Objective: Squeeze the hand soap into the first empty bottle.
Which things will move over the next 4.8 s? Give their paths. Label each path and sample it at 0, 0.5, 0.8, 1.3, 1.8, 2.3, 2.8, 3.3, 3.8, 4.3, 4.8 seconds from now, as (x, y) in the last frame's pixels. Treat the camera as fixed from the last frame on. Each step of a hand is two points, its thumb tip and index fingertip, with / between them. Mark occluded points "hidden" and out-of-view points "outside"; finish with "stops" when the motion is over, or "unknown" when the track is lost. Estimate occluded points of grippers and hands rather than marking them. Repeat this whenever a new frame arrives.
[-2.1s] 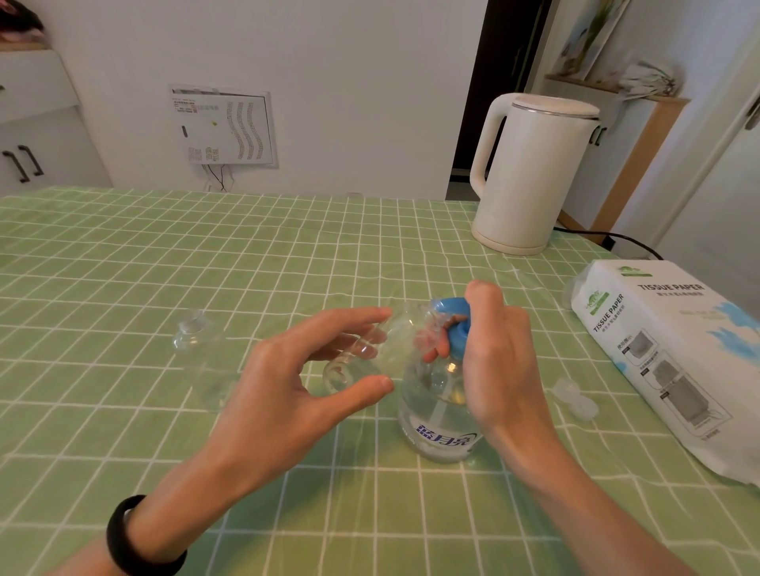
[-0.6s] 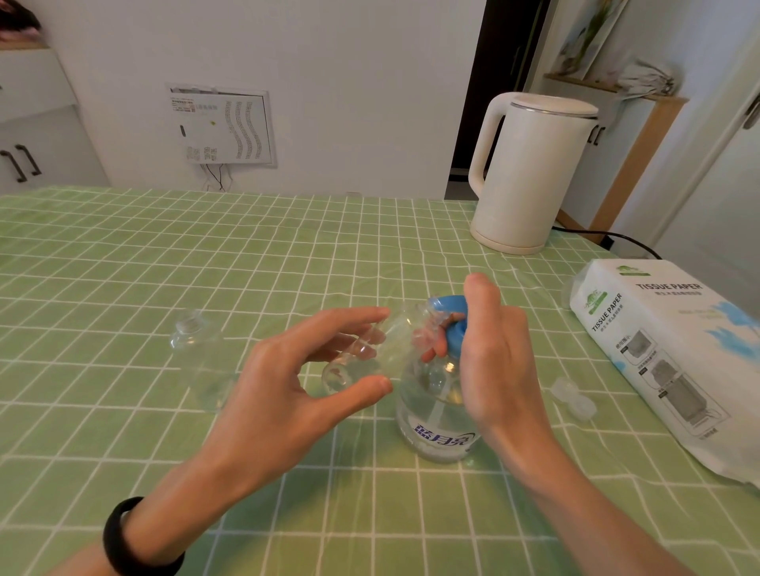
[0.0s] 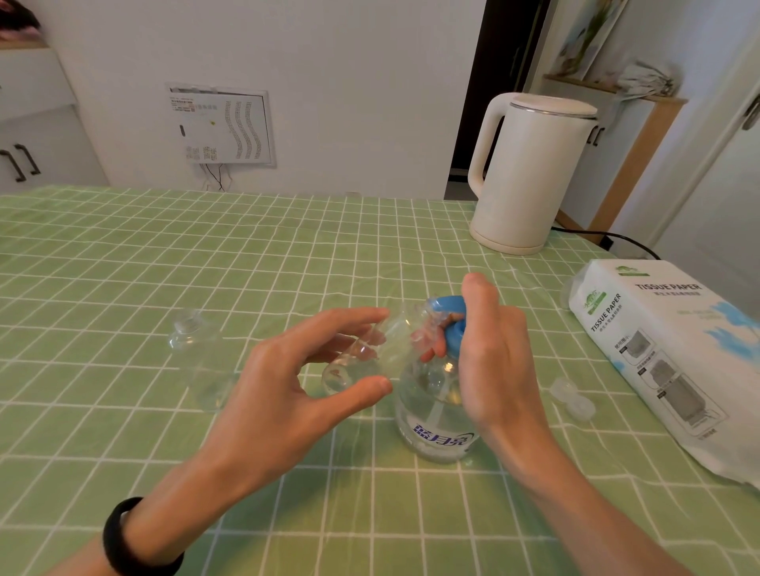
right hand: (470, 277)/(437, 363) (467, 278)/(438, 361) (464, 292)/(435, 360) (465, 289)/(435, 359) (464, 285)/(435, 360) (464, 281)/(434, 359) (464, 282)/(435, 362) (461, 287)/(431, 361) (459, 290)/(429, 360) (458, 294)/(430, 359) (464, 293)/(430, 360)

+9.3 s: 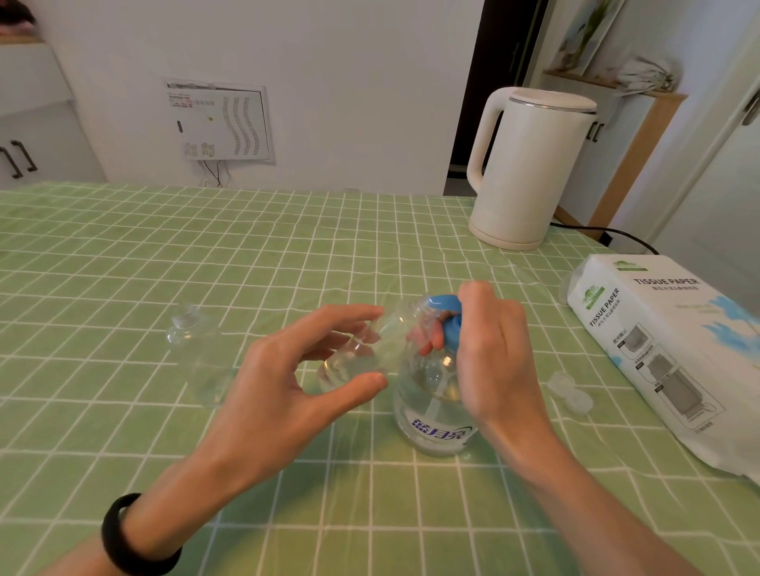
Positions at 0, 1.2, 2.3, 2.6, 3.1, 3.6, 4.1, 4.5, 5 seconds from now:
small clear plastic bottle: (372, 346) (366, 333) (365, 324) (366, 323) (367, 333) (368, 341) stops
left hand: (383, 380)/(382, 307) (378, 361)/(378, 291) (379, 352)/(381, 286) (376, 353)/(377, 285) (385, 364)/(378, 295) (384, 372)/(382, 303) stops
right hand: (462, 288)/(429, 352) (461, 288)/(430, 352) (462, 288)/(430, 351) (462, 274)/(434, 352) (462, 278)/(436, 355) (464, 284)/(430, 353) (465, 287)/(430, 353) (463, 280)/(432, 354) (465, 266)/(428, 354)

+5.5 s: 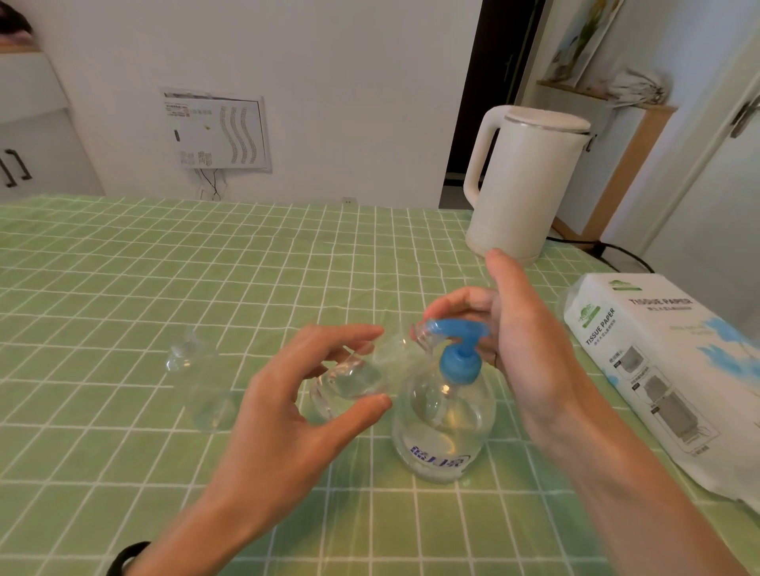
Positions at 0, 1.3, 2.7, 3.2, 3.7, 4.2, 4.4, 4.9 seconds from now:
right hand: (485, 251)/(415, 320) (421, 293)/(395, 324) (402, 306)/(381, 329) (411, 289)/(387, 308) (415, 300)/(388, 319) (415, 301)/(388, 316) (417, 302)/(391, 316) (417, 299)/(390, 310)

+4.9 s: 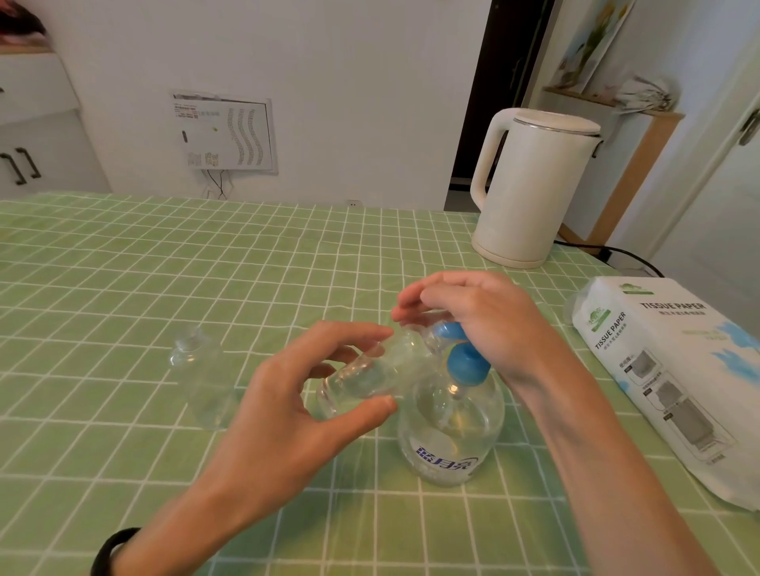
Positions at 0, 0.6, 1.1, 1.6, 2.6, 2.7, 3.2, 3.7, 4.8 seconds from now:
right hand: (425, 298)/(398, 310) (427, 291)/(405, 311) (432, 266)/(407, 304) (428, 290)/(398, 305) (432, 284)/(414, 319) (434, 296)/(411, 325) (436, 284)/(412, 312) (434, 286)/(409, 310) (428, 302)/(399, 318)

